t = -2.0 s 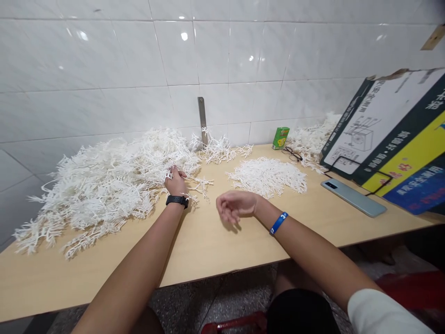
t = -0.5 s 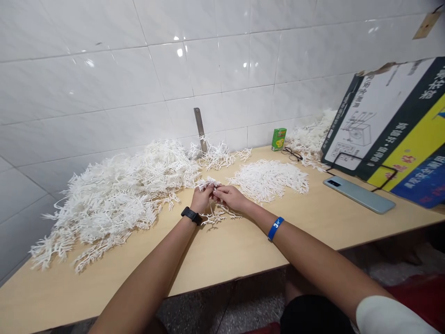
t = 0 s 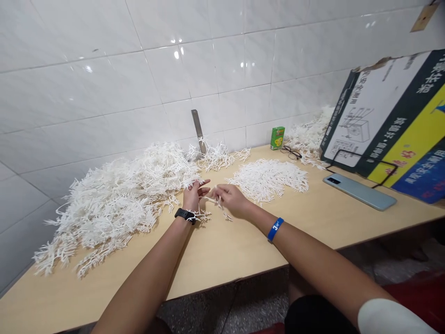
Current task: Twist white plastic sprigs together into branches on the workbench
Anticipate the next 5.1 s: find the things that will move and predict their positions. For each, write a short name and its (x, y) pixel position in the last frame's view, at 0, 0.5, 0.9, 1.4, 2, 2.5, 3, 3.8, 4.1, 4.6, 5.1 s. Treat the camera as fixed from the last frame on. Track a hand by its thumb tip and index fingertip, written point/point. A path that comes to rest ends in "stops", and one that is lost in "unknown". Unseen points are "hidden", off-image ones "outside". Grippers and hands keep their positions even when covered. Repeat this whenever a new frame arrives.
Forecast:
white plastic branch: (207, 199) (211, 199) (210, 202) (211, 201) (207, 200) (216, 203) (213, 205) (211, 207) (207, 206) (212, 204) (214, 203)
left hand: (201, 178)/(204, 181) (213, 182)/(213, 184) (217, 185)/(218, 184) (215, 184)/(216, 183) (206, 182)/(206, 186) (208, 181)/(211, 183) (218, 186)/(218, 187) (215, 184)/(219, 187) (207, 181)/(211, 189) (209, 179)/(215, 183) (217, 185)/(221, 185)
right hand: (217, 189)/(213, 195) (218, 180)/(217, 193) (212, 184)/(214, 195) (214, 189)/(217, 199) (212, 200)/(217, 211) (241, 170)/(236, 176) (214, 186)/(215, 193) (212, 193)/(216, 198) (209, 201)/(215, 205) (229, 178)/(227, 177) (216, 186)/(218, 195)

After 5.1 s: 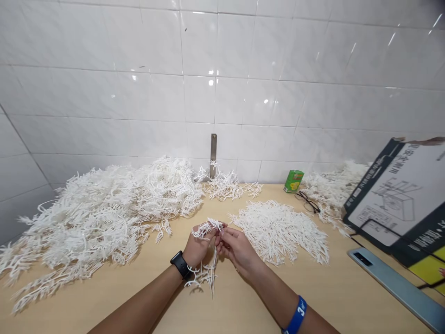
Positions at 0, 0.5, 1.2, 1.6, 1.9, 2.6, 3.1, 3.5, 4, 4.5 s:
white plastic branch: (209, 250) (209, 246) (211, 245) (208, 251) (201, 247) (111, 315) (147, 326) (168, 279) (175, 307) (172, 324)
left hand: (219, 226)/(223, 227) (214, 221)/(216, 227) (211, 216)/(215, 221) (216, 222)/(219, 228) (199, 209)/(201, 219) (134, 281)/(139, 279) (197, 287)/(204, 291) (201, 259)/(204, 255) (203, 276)/(198, 252) (204, 285)/(206, 275)
right hand: (217, 230)/(217, 240) (215, 237)/(218, 249) (236, 220)/(230, 223) (218, 235)/(219, 247) (214, 246)/(216, 259) (211, 258)/(201, 263) (220, 237)/(214, 236) (202, 262)/(201, 245) (210, 264)/(208, 248) (208, 272)/(202, 264)

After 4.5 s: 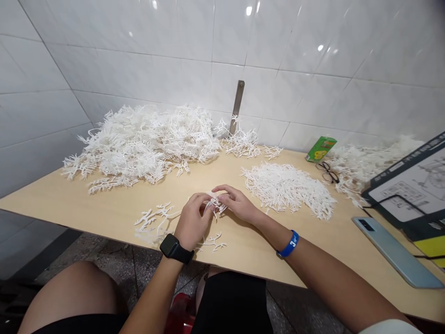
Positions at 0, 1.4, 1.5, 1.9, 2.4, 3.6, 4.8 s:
white plastic branch: (188, 221) (174, 230) (175, 230) (173, 230) (208, 181) (206, 177) (204, 178)
left hand: (213, 206)/(215, 201) (211, 205)/(215, 207) (212, 206)/(214, 208) (213, 207)/(217, 210) (232, 182)/(232, 185) (232, 177)/(234, 178) (229, 178)/(231, 179)
right hand: (217, 197)/(213, 193) (217, 198)/(218, 202) (217, 198)/(218, 203) (214, 202)/(216, 207) (233, 179)/(235, 186) (235, 177)/(234, 182) (234, 184)/(238, 191)

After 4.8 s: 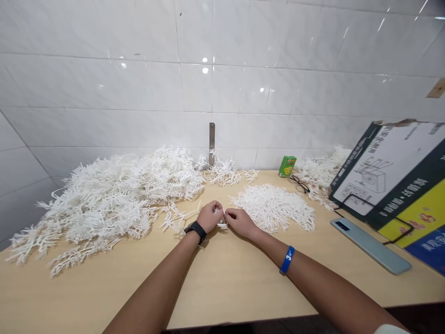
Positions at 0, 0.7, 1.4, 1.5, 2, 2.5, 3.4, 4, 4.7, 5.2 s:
left hand: (221, 211)/(222, 212) (225, 209)/(226, 210) (229, 217)/(230, 207) (230, 216)/(231, 206) (229, 210)/(227, 210) (225, 210)/(228, 211) (226, 210)/(226, 210) (227, 212)/(225, 212) (229, 210)/(227, 212) (221, 210)/(224, 207)
right hand: (226, 217)/(232, 223) (228, 208)/(230, 218) (227, 214)/(226, 214) (228, 212)/(228, 212) (229, 209)/(229, 211) (230, 205)/(229, 210) (228, 211)/(229, 214) (230, 210)/(230, 213) (232, 207)/(232, 209) (241, 199)/(246, 210)

